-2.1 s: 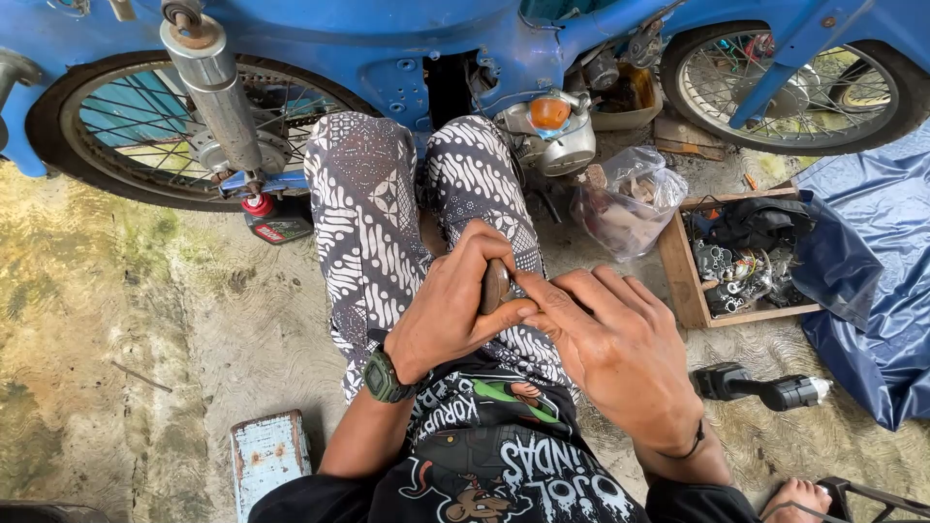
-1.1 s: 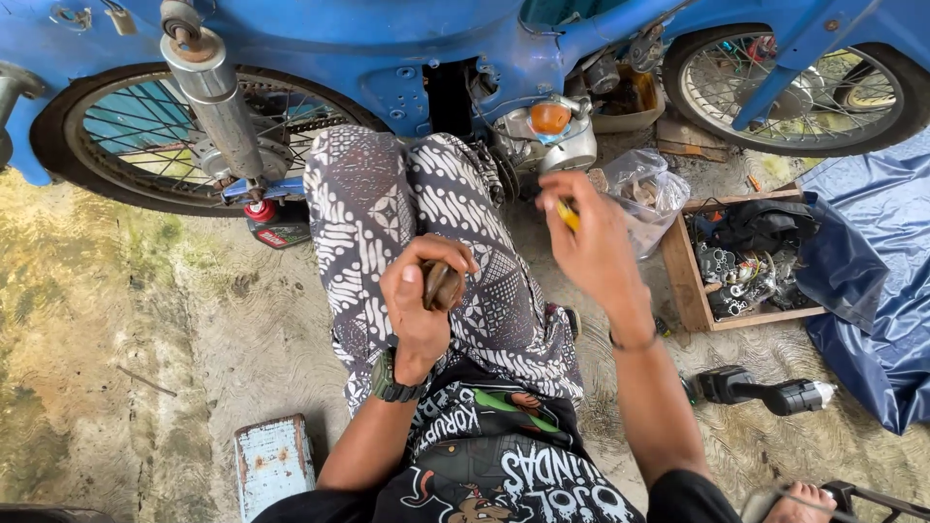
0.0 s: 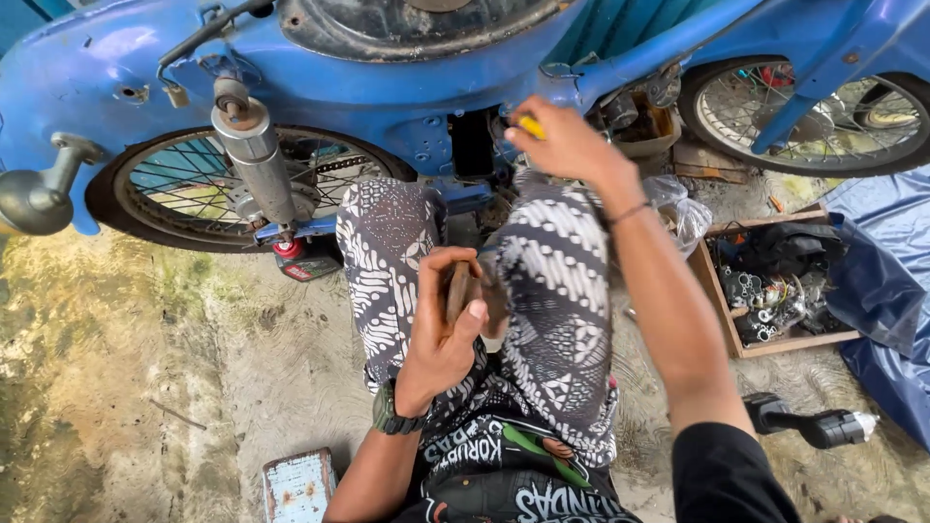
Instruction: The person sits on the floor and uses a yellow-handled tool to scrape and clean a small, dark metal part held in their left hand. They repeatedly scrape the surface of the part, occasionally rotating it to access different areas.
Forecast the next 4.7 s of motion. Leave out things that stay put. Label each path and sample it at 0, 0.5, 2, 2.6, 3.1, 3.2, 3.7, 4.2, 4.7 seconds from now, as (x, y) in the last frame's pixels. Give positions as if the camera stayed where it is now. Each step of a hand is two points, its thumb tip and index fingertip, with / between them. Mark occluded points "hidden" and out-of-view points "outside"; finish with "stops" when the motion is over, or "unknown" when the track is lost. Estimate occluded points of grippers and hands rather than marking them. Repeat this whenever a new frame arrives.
small dark brown round part: (461, 293) (523, 323) (526, 324) (531, 327) (533, 328) (527, 331) (517, 332) (527, 345) (527, 341)
yellow-handled utility knife: (530, 126) (672, 229) (588, 215) (583, 289) (590, 347) (592, 350) (565, 363) (577, 368) (579, 370)
left hand: (477, 300)/(474, 257) (535, 337)/(544, 301) (543, 329)/(545, 302) (563, 346)/(543, 296) (563, 342)/(546, 300) (557, 340)/(542, 308) (513, 320)/(536, 319) (517, 326)/(544, 330) (511, 307)/(542, 319)
right hand: (513, 143)/(514, 128) (647, 232)/(638, 199) (575, 215)/(570, 204) (570, 289)/(571, 272) (591, 349)/(576, 332) (592, 355)/(575, 335) (563, 365)/(547, 345) (574, 375)/(559, 351) (562, 372)/(556, 346)

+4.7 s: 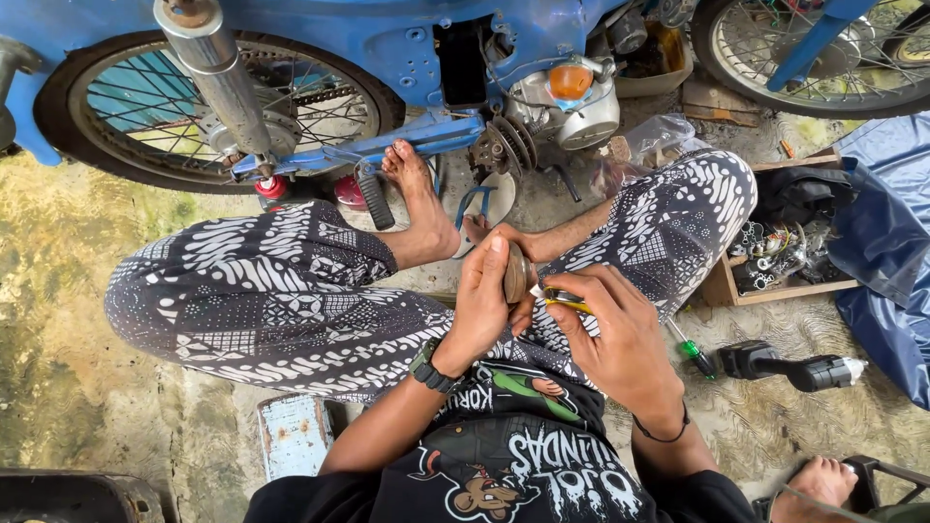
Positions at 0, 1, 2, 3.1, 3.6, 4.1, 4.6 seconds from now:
small dark brown round part: (514, 273) (511, 274) (500, 262) (503, 270) (491, 257) (499, 259) (512, 271)
yellow-handled utility knife: (567, 301) (566, 301) (539, 280) (557, 298) (542, 294) (551, 285) (569, 284)
left hand: (498, 237)/(531, 251) (502, 227)/(517, 249) (487, 209)/(511, 238) (490, 226)/(499, 252) (464, 218)/(488, 240) (475, 219)/(497, 243) (498, 224)/(515, 247)
right hand: (550, 303)/(544, 277) (531, 301)/(541, 281) (549, 274)/(535, 275) (523, 275)/(535, 283) (506, 288)/(524, 271) (518, 279)/(524, 261) (526, 272)/(533, 266)

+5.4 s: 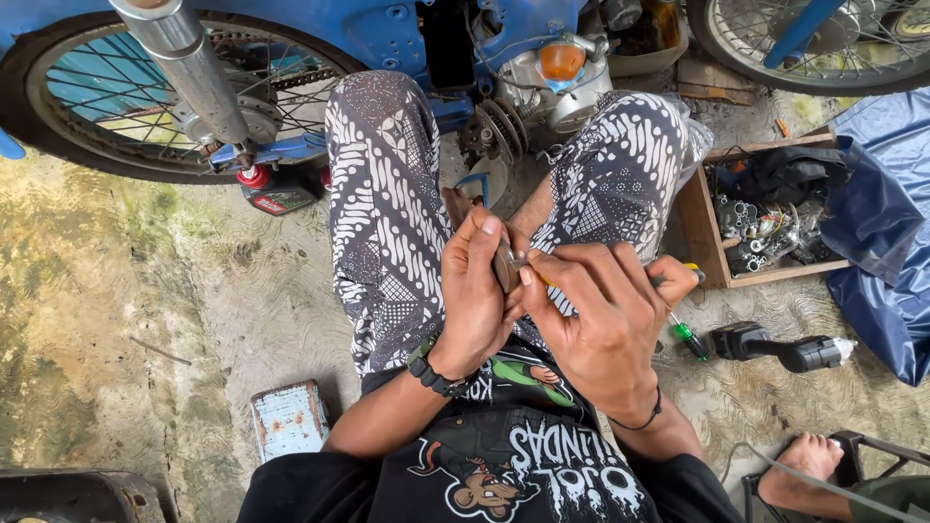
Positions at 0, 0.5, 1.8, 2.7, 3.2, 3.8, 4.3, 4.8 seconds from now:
yellow-handled utility knife: (559, 278) (565, 272) (580, 287) stops
left hand: (491, 215)/(506, 241) (491, 218)/(496, 244) (486, 216)/(491, 245) stops
right hand: (524, 258)/(529, 262) (525, 255)/(533, 276) (516, 265)/(528, 286) (518, 264)/(524, 284) (519, 255)/(528, 276) (516, 257)/(526, 278) (515, 260)/(521, 280) (508, 264)/(528, 284)

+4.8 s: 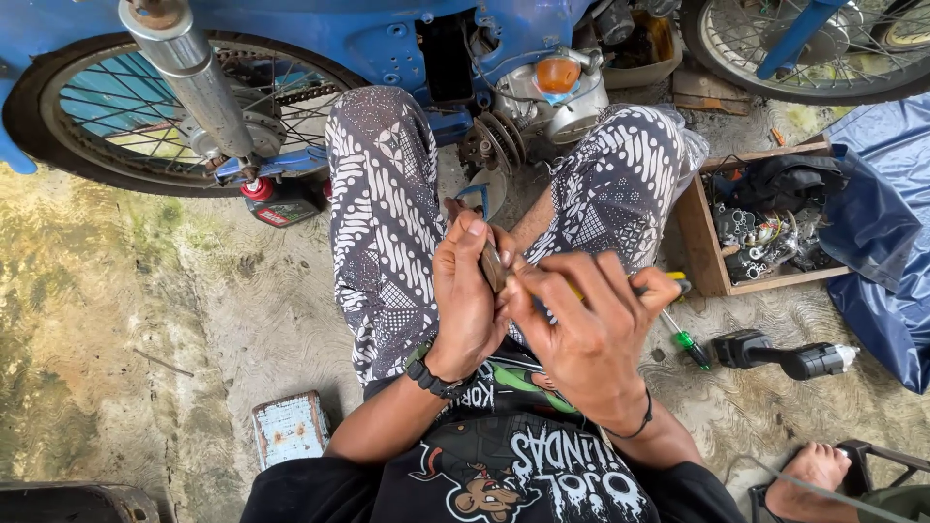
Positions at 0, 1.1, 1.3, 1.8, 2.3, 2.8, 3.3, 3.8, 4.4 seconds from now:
left hand: (479, 221)/(484, 248) (500, 248)/(504, 260) (497, 245)/(501, 259) (510, 252)/(514, 264) (500, 245)/(508, 261) (494, 246)/(500, 263) (483, 246)/(486, 268) stops
right hand: (505, 271)/(525, 290) (519, 281)/(526, 286) (518, 279)/(522, 286) (525, 279)/(529, 286) (523, 282)/(526, 293) (518, 285)/(523, 301) (504, 287)/(512, 300) (513, 286)/(521, 304) (513, 288)/(519, 307)

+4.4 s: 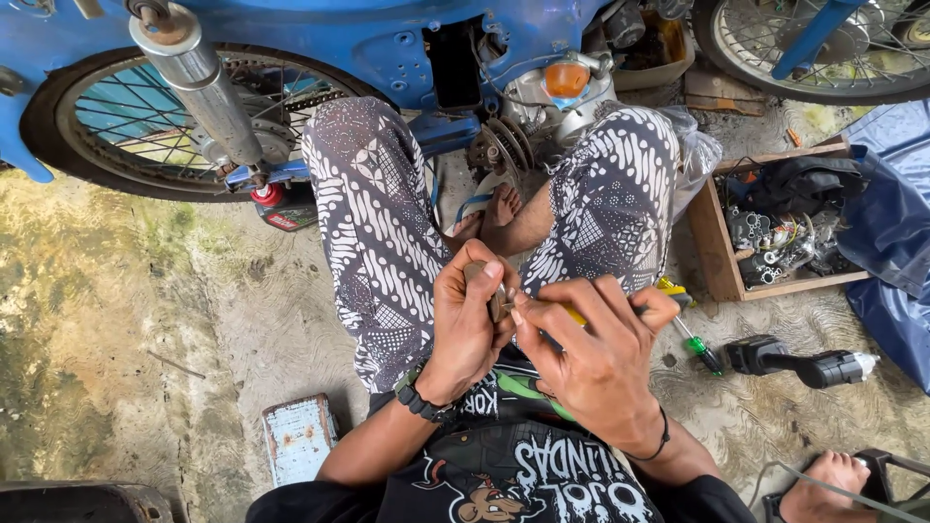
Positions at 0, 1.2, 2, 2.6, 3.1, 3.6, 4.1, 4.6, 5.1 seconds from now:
small dark brown round part: (488, 288) (497, 289) (484, 292) (459, 284) (452, 285) (452, 285) (457, 284) stops
left hand: (494, 260)/(496, 285) (501, 254)/(503, 281) (477, 248)/(480, 278) (452, 245)/(451, 272) (446, 246)/(446, 271) (447, 247)/(446, 274) (451, 245)/(450, 271) (443, 243)/(447, 268) (445, 238)/(454, 264)
right hand: (520, 301)/(526, 321) (518, 290)/(531, 314) (447, 98)/(458, 85) (478, 60)/(472, 66) (477, 67)/(469, 72) (474, 72)/(465, 74) (488, 63)/(474, 70) (479, 80)/(471, 83) (535, 71)/(519, 75)

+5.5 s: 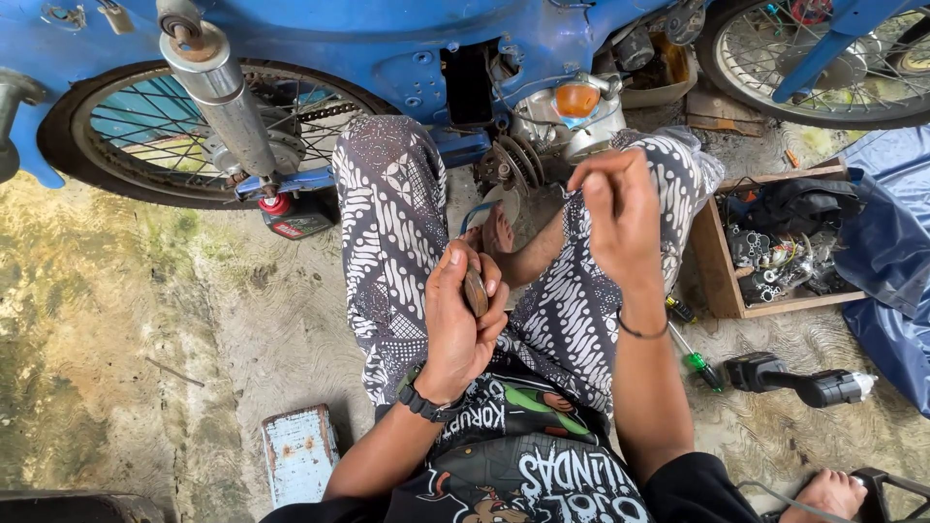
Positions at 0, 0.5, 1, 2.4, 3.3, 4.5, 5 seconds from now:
small dark brown round part: (475, 291) (501, 298) (515, 311) (523, 303) (513, 296) (512, 290) (508, 290)
yellow-handled utility knife: hidden (569, 305) (622, 300) (629, 302) (623, 299) (624, 295) (616, 302)
left hand: (458, 250)/(472, 270) (487, 257)/(502, 283) (508, 268)/(519, 296) (516, 262)/(526, 290) (504, 250)/(516, 278) (502, 247)/(514, 274) (495, 245)/(507, 272)
right hand: (593, 173)/(584, 173) (519, 303)/(521, 297) (544, 305)/(549, 304) (550, 300)/(554, 312) (538, 298)/(541, 307) (540, 291)/(538, 299) (537, 295)/(533, 304)

